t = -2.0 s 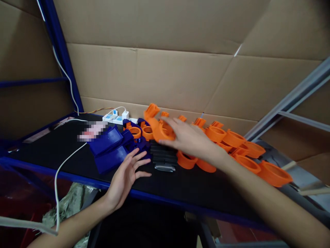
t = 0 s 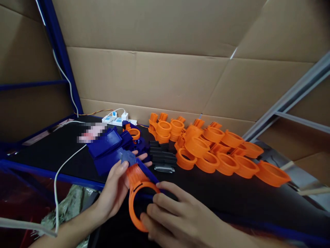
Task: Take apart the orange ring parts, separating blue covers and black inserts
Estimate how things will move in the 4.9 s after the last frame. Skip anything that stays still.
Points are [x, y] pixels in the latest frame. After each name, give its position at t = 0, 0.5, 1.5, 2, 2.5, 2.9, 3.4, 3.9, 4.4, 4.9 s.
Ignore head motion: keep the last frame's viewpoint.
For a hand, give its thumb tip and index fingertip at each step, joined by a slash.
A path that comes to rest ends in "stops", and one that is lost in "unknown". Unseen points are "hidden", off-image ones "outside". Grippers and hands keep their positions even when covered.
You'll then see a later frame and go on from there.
orange ring part: [141, 198] [148, 216] [138, 216] [135, 230] [147, 209] [143, 208] [136, 207] [143, 199] [141, 212] [145, 210]
flat blue cover: [145, 171] [147, 164] [151, 149] [111, 160] [114, 161] stops
small blue cap: [127, 158] [138, 172] [128, 172] [139, 199] [138, 167] [139, 164] [142, 160] [140, 154] [144, 145] [140, 147]
left hand: [127, 159]/[137, 151] [138, 173]/[139, 164] [128, 171]/[134, 164] [139, 198]/[148, 183] [129, 161]/[140, 160] [135, 159]/[137, 161] [139, 155]/[138, 162] [137, 152]/[138, 162] [143, 159]/[141, 166] [146, 162]/[145, 164]
right hand: [154, 231]/[144, 227] [154, 183]/[143, 171] [159, 146]/[142, 140] [107, 151]/[97, 153] [130, 139]/[124, 137] [145, 172]/[143, 161] [146, 168]/[144, 157] [149, 164]/[143, 152] [148, 142]/[147, 140] [145, 144]/[140, 141]

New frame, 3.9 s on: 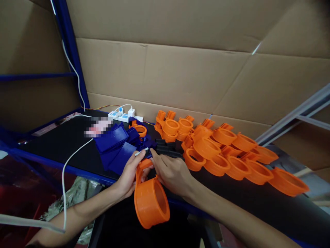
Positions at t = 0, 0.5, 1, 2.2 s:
orange ring part: [151, 198] [149, 211] [152, 209] [153, 210]
small blue cap: [148, 152] [151, 143] [147, 145] hidden
left hand: [145, 150]/[145, 160] [152, 157]/[148, 164] [154, 161]/[153, 163] [157, 164]/[155, 162]
right hand: [157, 163]/[151, 150] [156, 140]/[154, 138] [152, 142]/[147, 139] [170, 165]/[161, 158]

